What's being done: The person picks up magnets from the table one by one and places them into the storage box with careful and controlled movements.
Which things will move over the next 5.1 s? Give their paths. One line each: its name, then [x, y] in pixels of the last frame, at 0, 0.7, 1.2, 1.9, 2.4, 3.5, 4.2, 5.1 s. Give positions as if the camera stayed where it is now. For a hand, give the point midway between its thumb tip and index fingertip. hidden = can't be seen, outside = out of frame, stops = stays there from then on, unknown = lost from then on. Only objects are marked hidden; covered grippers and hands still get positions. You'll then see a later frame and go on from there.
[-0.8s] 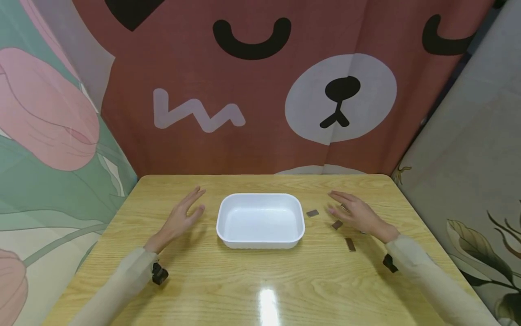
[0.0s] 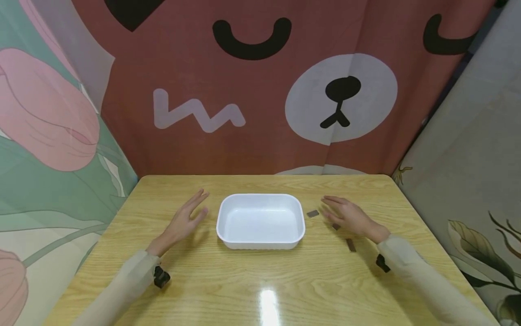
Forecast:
left hand: [209, 202] [216, 208] [220, 212] [221, 215] stops
right hand: [326, 207] [322, 212] [320, 214] [316, 214] stops

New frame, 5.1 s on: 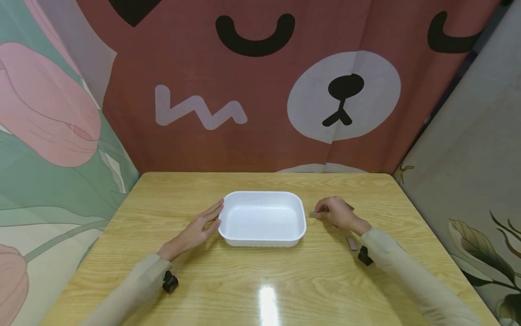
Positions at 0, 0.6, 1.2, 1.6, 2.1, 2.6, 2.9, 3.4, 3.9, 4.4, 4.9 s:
small flat gray rectangular magnet: [315, 215] [316, 206] [315, 202] [311, 200] [300, 201] [295, 203] [291, 205] [287, 208] [279, 210] [272, 214] [266, 219]
right hand: [318, 215] [320, 206] [319, 202] [313, 201] [305, 201] [299, 204] [295, 206] [290, 209] [283, 211] [275, 215] [270, 219]

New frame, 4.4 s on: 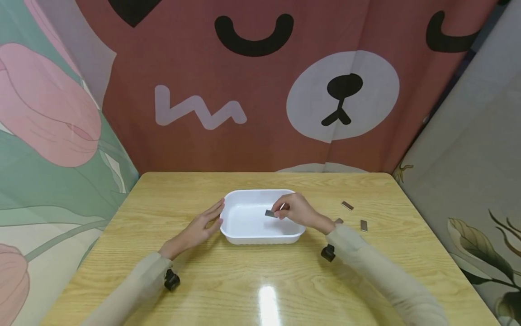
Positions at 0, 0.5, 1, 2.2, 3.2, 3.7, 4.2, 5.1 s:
small flat gray rectangular magnet: [271, 214] [266, 218] [259, 221] [245, 230] [244, 233] stops
right hand: [275, 214] [270, 218] [263, 221] [249, 228] [249, 233] stops

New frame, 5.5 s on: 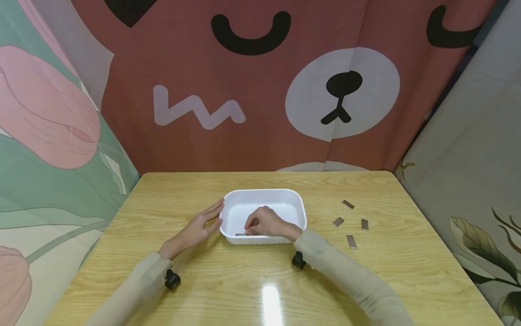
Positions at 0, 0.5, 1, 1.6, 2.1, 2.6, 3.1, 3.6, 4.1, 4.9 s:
right hand: [248, 232] [250, 231] [252, 230] [254, 230] [258, 227] [262, 227] [264, 227] [264, 227] [265, 227] [270, 225]

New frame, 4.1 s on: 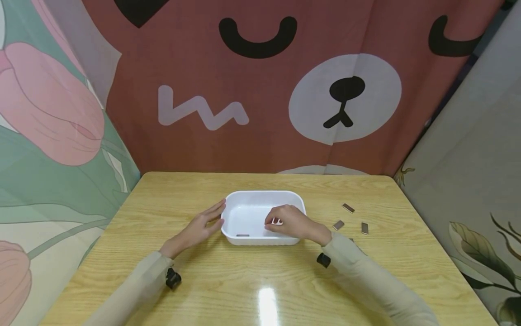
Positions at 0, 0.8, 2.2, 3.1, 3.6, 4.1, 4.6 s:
right hand: [267, 228] [272, 226] [288, 225] [294, 228] [296, 229] [300, 230] [303, 229]

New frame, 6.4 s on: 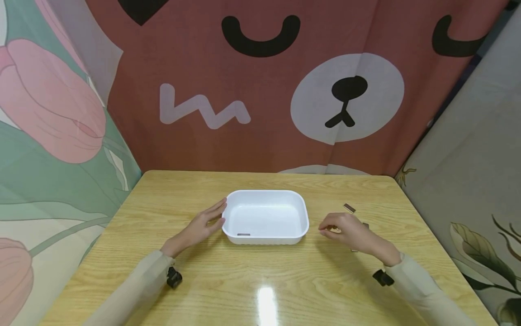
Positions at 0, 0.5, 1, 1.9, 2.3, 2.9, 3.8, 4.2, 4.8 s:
right hand: [322, 234] [326, 235] [331, 237] [346, 239] [351, 241] [356, 244] stops

